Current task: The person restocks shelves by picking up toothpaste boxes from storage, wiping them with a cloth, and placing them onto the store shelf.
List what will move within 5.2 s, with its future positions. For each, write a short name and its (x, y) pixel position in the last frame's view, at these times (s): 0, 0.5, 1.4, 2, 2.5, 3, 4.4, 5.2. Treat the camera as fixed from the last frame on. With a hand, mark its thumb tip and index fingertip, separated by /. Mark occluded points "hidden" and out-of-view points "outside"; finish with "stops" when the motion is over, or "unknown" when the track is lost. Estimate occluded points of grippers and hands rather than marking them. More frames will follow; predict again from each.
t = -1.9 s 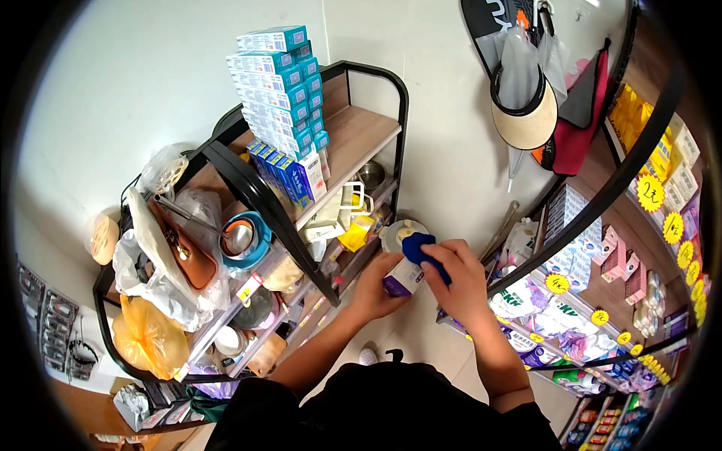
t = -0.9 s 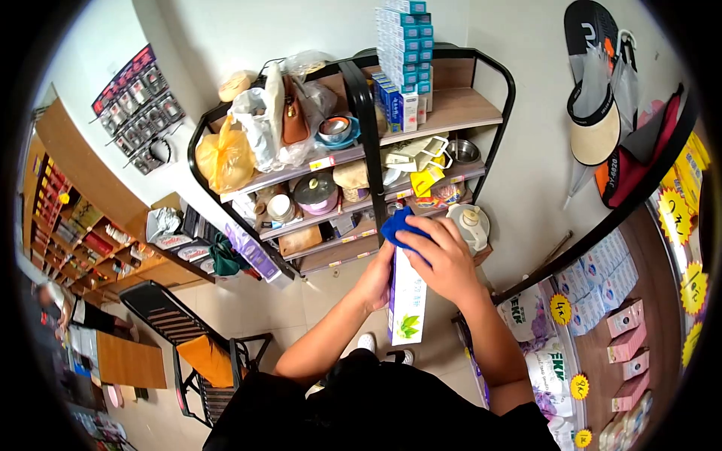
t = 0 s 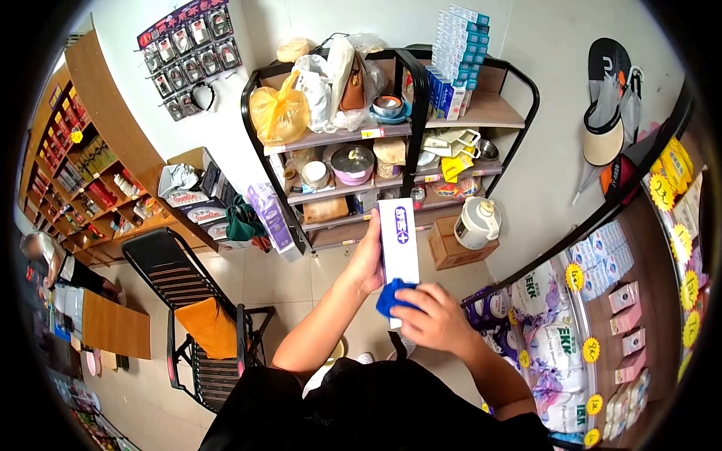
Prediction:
white and purple toothpaste box: (399, 259) (426, 318) (490, 384) (451, 413) outside outside outside outside
blue cloth: (396, 299) (415, 353) (506, 388) (470, 445) outside outside outside outside
left hand: (373, 210)/(408, 224) (426, 276)/(444, 283) (474, 352)/(501, 348) (457, 394)/(451, 369) (363, 448)/(369, 416) outside/(349, 427) outside outside
right hand: (406, 320)/(397, 309) (417, 368)/(413, 359) (511, 392)/(513, 388) (473, 446)/(477, 438) outside outside outside outside

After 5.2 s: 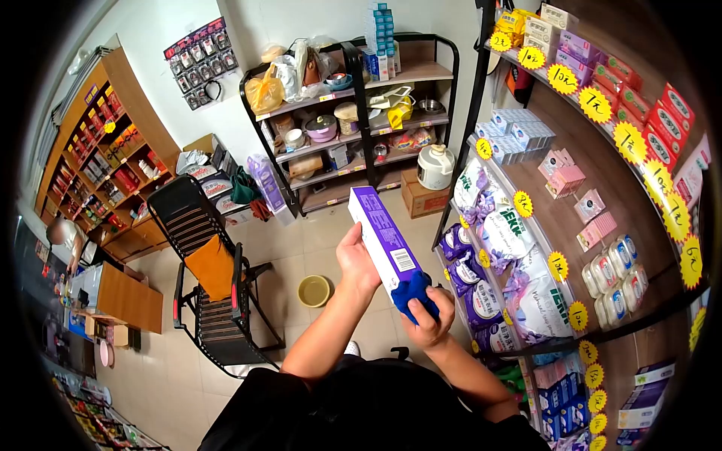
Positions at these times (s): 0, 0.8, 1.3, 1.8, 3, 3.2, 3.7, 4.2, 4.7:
white and purple toothpaste box: (384, 242) (390, 259) (435, 267) (485, 368) (623, 431) (637, 409) (652, 387) (650, 379) (647, 378)
blue cloth: (414, 295) (407, 338) (428, 330) (440, 402) outside (590, 438) (618, 406) (617, 390) (614, 383)
left hand: (360, 223)/(378, 213) (373, 234)/(399, 209) (425, 245)/(434, 195) (488, 367)/(528, 319) (614, 438)/(630, 421) (632, 416)/(646, 401) (644, 392)/(657, 377) (648, 381)/(659, 366) (650, 380)/(658, 369)
right hand: (406, 299)/(411, 300) (424, 313)/(415, 297) (407, 317)/(440, 311) (432, 380)/(457, 395) outside/(596, 450) (614, 424)/(619, 421) (634, 397)/(631, 395) (635, 378)/(633, 372) (635, 368)/(631, 365)

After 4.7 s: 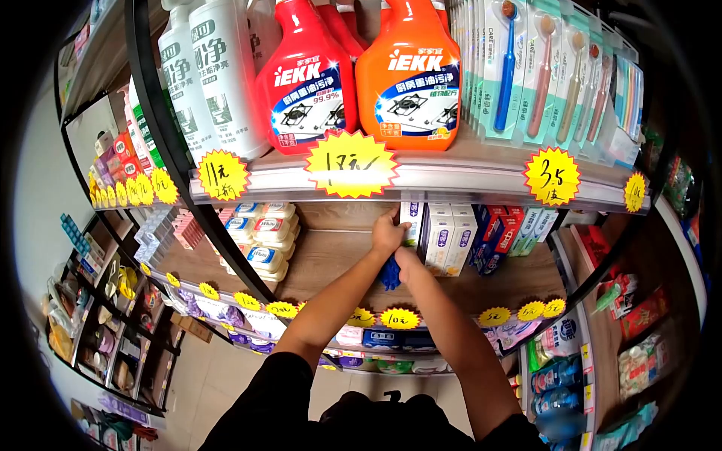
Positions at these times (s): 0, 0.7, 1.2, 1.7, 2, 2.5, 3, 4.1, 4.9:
blue cloth: (390, 272) (393, 271) (389, 278) (350, 391) (312, 430) (193, 431) (130, 406) (103, 288) (91, 237)
left hand: (406, 224)/(402, 207) (406, 224)/(396, 203) (390, 235)/(378, 215) (308, 356)/(311, 347) (293, 413)/(292, 404) (184, 424)/(191, 420) (124, 397)/(124, 395) (97, 307)/(100, 307) (93, 259)/(94, 257)
right hand: (389, 239)/(386, 242) (393, 236)/(393, 238) (391, 250)/(391, 250) (361, 369)/(351, 369) (311, 408)/(307, 410) (179, 417)/(181, 414) (126, 401)/(133, 398) (102, 282)/(106, 279) (90, 237)/(88, 228)

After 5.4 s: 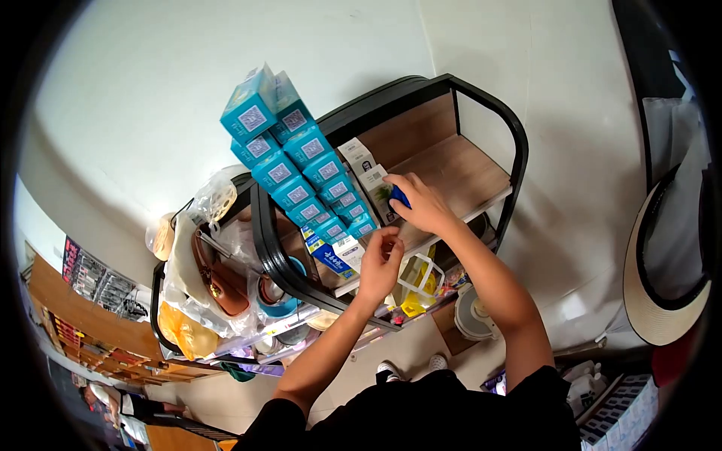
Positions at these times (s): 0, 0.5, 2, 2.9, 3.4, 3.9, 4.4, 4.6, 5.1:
blue cloth: (399, 198) (428, 227) (310, 410) outside hidden outside hidden hidden hidden
white and purple toothpaste box: (379, 193) (405, 211) (324, 399) outside outside outside hidden hidden hidden
left hand: (401, 245)/(396, 231) (415, 232)/(385, 204) (336, 411)/(319, 388) outside outside outside outside unknown
right hand: (397, 201)/(390, 176) (426, 231)/(424, 207) (313, 419)/(308, 407) outside unknown

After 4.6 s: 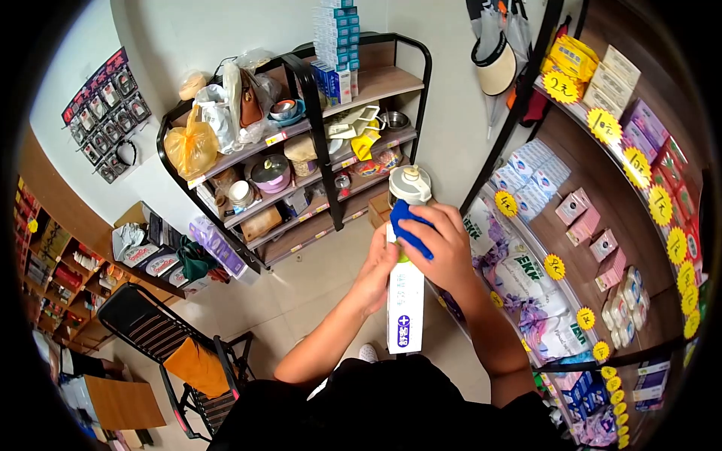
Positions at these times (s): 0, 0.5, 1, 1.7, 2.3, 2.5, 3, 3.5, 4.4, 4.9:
blue cloth: (410, 227) (471, 372) (559, 350) (475, 422) outside outside outside outside hidden outside
white and purple toothpaste box: (406, 289) (463, 315) (525, 378) (465, 414) outside outside outside outside outside (600, 430)
left hand: (388, 241)/(399, 222) (448, 263)/(479, 268) (516, 348)/(533, 335) (447, 389)/(475, 381) (396, 447)/(431, 442) outside/(431, 446) outside outside (599, 440)/(603, 447) (611, 412)/(615, 416)
right hand: (408, 241)/(407, 223) (470, 390)/(472, 379) (550, 359)/(562, 349) (473, 429)/(476, 423) outside outside outside outside unknown

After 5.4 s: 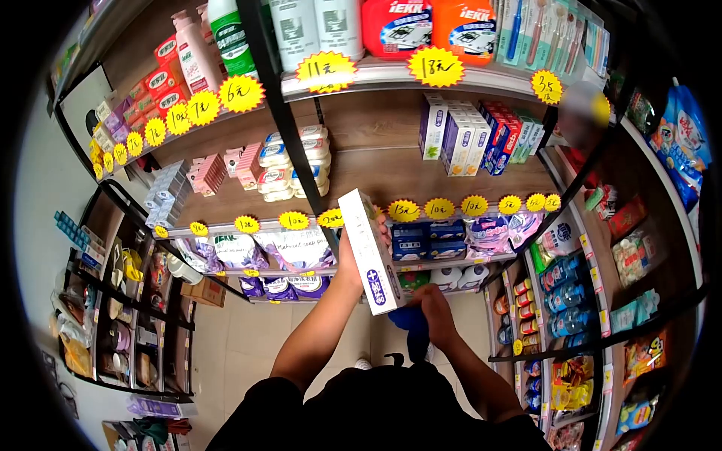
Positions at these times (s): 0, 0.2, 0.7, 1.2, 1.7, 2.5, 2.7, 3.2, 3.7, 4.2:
blue cloth: (413, 325) (435, 320) (477, 241) (467, 226) (461, 234) (477, 183) (467, 214) (483, 218) (486, 208) (501, 199)
white and purple toothpaste box: (371, 251) (401, 243) (461, 184) (449, 157) (432, 143) (439, 152) (432, 153) (458, 146) (478, 171) (462, 175)
left hand: (351, 215)/(373, 210) (378, 202)/(405, 196) (450, 175)/(443, 171) (451, 171)/(439, 147) (436, 152)/(430, 140) (437, 159)/(440, 157) (431, 155)/(431, 154) (454, 171)/(444, 147) (469, 194)/(476, 174) (459, 187)/(453, 166)
right hand: (409, 310)/(409, 296) (425, 297)/(418, 283) (461, 237)/(473, 223) (458, 214)/(472, 191) (450, 207)/(455, 199) (473, 155)/(477, 151) (461, 183)/(462, 183) (477, 193)/(474, 189) (482, 180)/(481, 172) (492, 168)/(495, 152)

